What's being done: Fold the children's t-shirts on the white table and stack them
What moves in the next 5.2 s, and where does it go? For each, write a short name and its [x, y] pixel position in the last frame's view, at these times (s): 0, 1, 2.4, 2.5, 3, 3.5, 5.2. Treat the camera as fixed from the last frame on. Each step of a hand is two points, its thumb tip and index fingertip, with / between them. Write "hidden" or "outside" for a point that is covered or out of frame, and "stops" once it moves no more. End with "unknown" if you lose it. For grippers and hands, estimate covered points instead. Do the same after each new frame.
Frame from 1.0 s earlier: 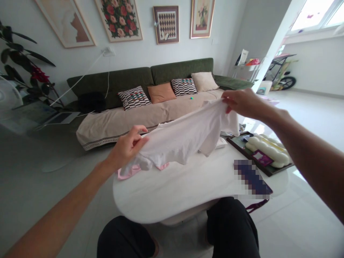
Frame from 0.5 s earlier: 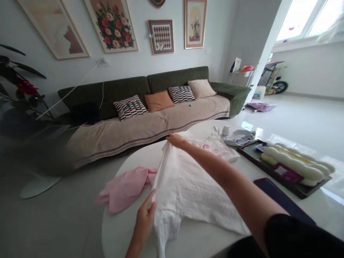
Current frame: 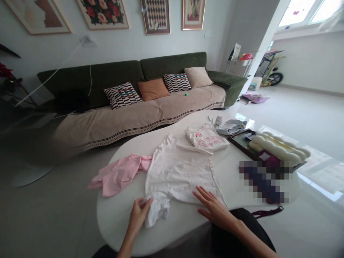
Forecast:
white t-shirt with cartoon print: [180, 173] [186, 182] [186, 176] [187, 179] [190, 182] [190, 185] hidden
left hand: [151, 199]/[146, 199] [155, 222]/[155, 211] [157, 191]/[155, 195] [155, 196]/[154, 200] [181, 206]/[178, 184] [166, 150]/[163, 147] unknown
right hand: [199, 208]/[192, 191] [177, 230]/[173, 227] [221, 184]/[227, 189] [223, 186]/[226, 188] [214, 195]/[211, 183] [214, 158]/[212, 159] unknown

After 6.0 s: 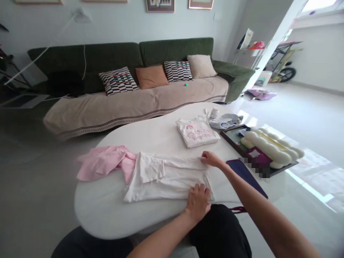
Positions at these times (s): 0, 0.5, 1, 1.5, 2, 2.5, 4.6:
white t-shirt with cartoon print: [169, 178] [165, 178] [145, 183] [144, 180] [147, 177] [166, 175] [194, 131]
left hand: [213, 206]/[210, 192] [199, 196]/[199, 196] [129, 200]/[128, 200] [125, 196]/[124, 192] [137, 191]/[136, 188] [135, 166]/[147, 166] [201, 140]/[193, 125]
right hand: [204, 160]/[203, 159] [186, 158]/[188, 159] [134, 160]/[133, 156] [140, 177]/[140, 164] [137, 201]/[141, 176] [182, 162]/[177, 162] unknown

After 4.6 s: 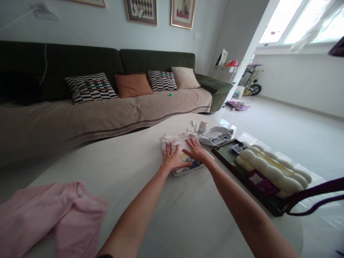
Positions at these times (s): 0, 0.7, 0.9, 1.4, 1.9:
pink t-shirt: [54, 219] [54, 219] [46, 220] outside outside
left hand: [191, 165]/[179, 145] [123, 221]/[114, 196] [76, 253]/[82, 231] outside unknown

